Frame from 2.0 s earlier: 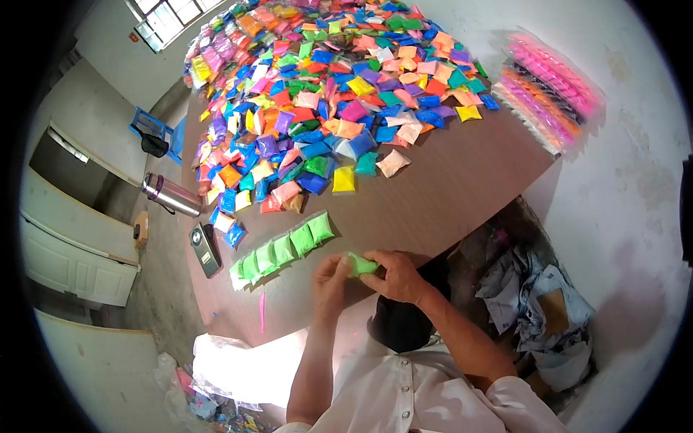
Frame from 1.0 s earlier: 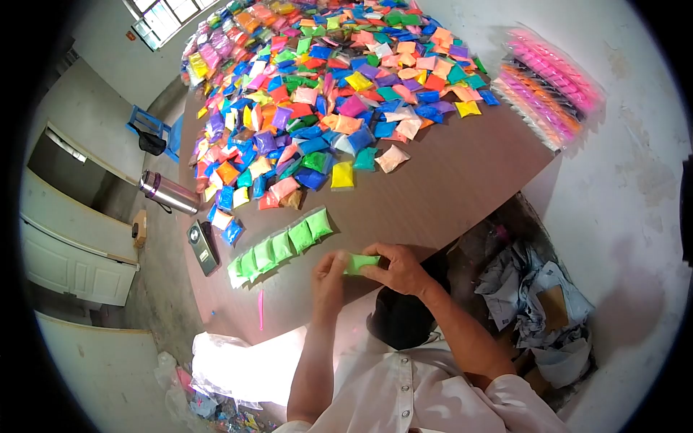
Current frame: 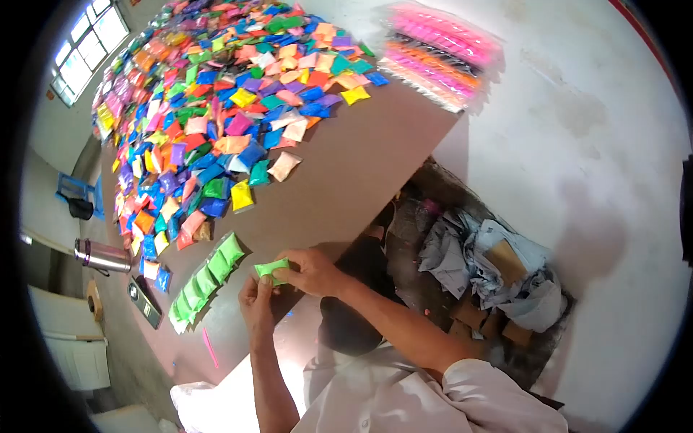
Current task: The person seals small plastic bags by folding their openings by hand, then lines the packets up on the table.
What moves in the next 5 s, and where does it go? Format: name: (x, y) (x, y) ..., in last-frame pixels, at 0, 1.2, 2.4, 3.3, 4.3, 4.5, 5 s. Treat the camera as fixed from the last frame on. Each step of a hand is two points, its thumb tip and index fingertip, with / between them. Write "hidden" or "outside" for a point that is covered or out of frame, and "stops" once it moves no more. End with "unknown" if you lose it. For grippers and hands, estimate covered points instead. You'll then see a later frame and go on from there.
light green packet: (272, 271) (271, 270) (299, 321) (304, 320) (303, 326) (303, 329) (306, 332)
left hand: (262, 276)/(272, 279) (267, 281)/(272, 282) (286, 322)/(291, 322) (297, 327)/(303, 332) (296, 331)/(298, 330) (294, 332)/(296, 330) (289, 329)/(293, 331)
right hand: (276, 275)/(280, 271) (274, 277)/(274, 266) (301, 325)/(299, 317) (311, 323)/(306, 318) (310, 336)/(307, 329) stops

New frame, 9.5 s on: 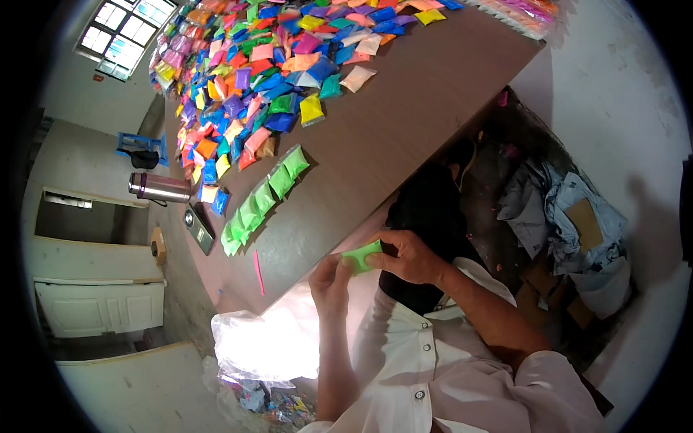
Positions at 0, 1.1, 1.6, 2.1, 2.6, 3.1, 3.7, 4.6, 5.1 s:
light green packet: (362, 255) (356, 257) (348, 274) (323, 270) (321, 224) (324, 224) (329, 226) (346, 222) (348, 221)
thin pink plastic tool: (259, 273) (259, 273) (259, 273) (259, 273) (264, 265) (295, 263) (325, 239) (328, 222) (331, 211)
left hand: (346, 259)/(349, 258) (345, 265)/(349, 266) (329, 274)/(336, 274) (300, 274)/(312, 276) (280, 278)/(264, 270) (296, 281)/(294, 273) (318, 250)/(317, 245) (319, 225)/(319, 226) (327, 212)/(324, 216)
right hand: (371, 261)/(369, 254) (360, 262)/(358, 251) (348, 282)/(347, 272) (329, 282)/(323, 270) (341, 241)/(325, 226) (349, 239)/(332, 230) (348, 242)/(338, 232) (365, 242)/(354, 234) (365, 244)/(358, 235)

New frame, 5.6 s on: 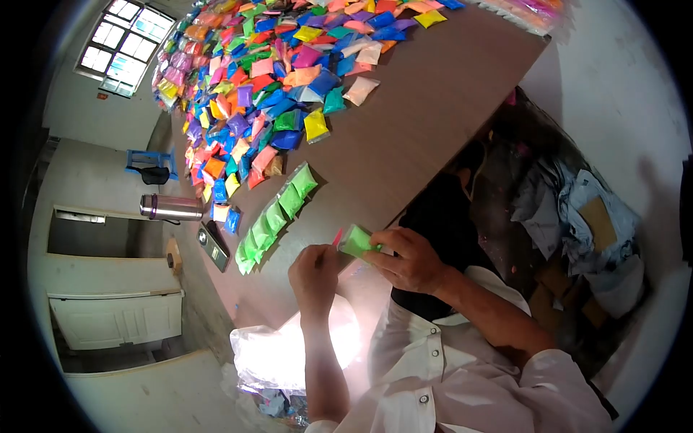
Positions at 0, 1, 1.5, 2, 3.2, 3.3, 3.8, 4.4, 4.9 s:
light green packet: (358, 242) (366, 237) (371, 235) (370, 236) (363, 236) (361, 236) (334, 224) (337, 225) (331, 228)
thin pink plastic tool: (336, 241) (354, 241) (364, 240) (354, 234) (342, 244) (323, 249) (273, 273) stops
left hand: (331, 249)/(332, 253) (352, 256)/(352, 260) (357, 247)/(357, 249) (350, 240)/(348, 243) (341, 253)/(340, 257) (321, 254)/(321, 257) (276, 279)/(276, 281) stops
right hand: (376, 263)/(368, 253) (382, 251)/(381, 237) (383, 238)/(383, 225) (384, 238)/(379, 226) (376, 240)/(373, 227) (375, 239)/(372, 226) (349, 234)/(346, 219) (347, 260)/(335, 225) (343, 253)/(330, 218)

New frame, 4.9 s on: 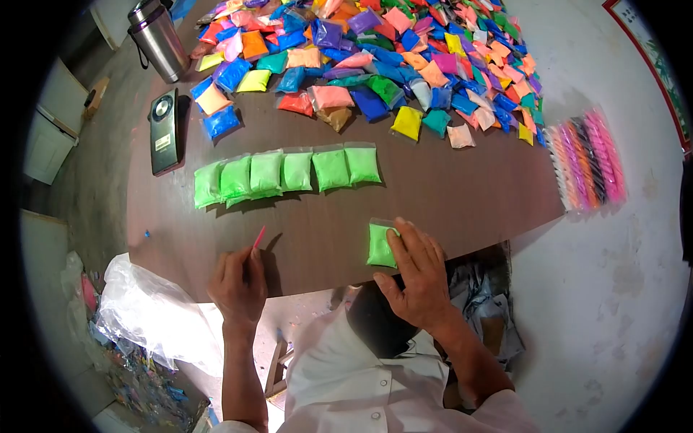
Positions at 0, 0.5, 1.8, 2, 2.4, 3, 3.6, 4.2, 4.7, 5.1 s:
light green packet: (382, 245) (377, 250) (365, 250) (366, 250) (366, 249) (372, 234) (299, 170) stops
thin pink plastic tool: (258, 240) (260, 235) (255, 236) (253, 238) (254, 237) (246, 238) (241, 236) (241, 232) (249, 229) (252, 240)
right hand: (377, 277)/(392, 236) (370, 284)/(381, 248) (360, 284)/(370, 245) (362, 284)/(373, 243) (364, 291)/(369, 257) (374, 259)/(377, 235) (309, 197)/(301, 166) (301, 194)/(295, 162) (373, 205)/(378, 176) (401, 208)/(406, 190)

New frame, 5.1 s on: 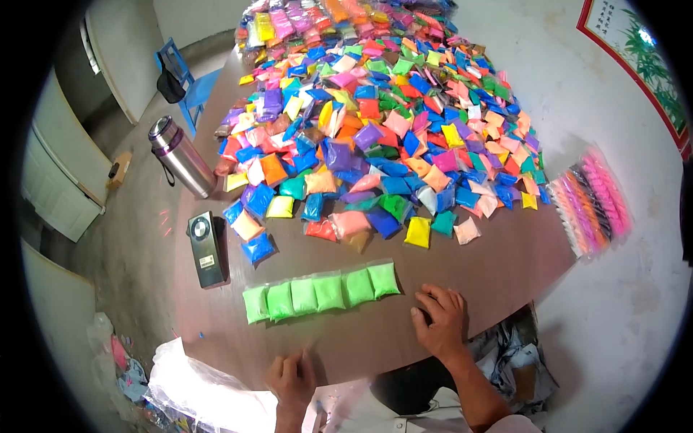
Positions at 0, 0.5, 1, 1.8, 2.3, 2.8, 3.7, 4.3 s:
thin pink plastic tool: (304, 355) (313, 345) hidden hidden hidden hidden (330, 365) (330, 365)
light green packet: (403, 67) (403, 67) (403, 67) (403, 67) (403, 67) (404, 66) (471, 316) (455, 357)
left hand: (303, 355)/(300, 357) (308, 348)/(307, 353) (311, 349)/(310, 352) (294, 349)/(289, 352) (405, 133)/(400, 130) (415, 82)/(405, 75) (463, 326)/(460, 319) (452, 359)/(449, 360)
right hand: (418, 311)/(420, 297) (418, 310)/(422, 297) (421, 309)/(423, 297) (427, 310)/(429, 299) (441, 318)/(440, 301) (456, 310)/(452, 307) (480, 328)/(471, 319) (467, 353)/(456, 355)

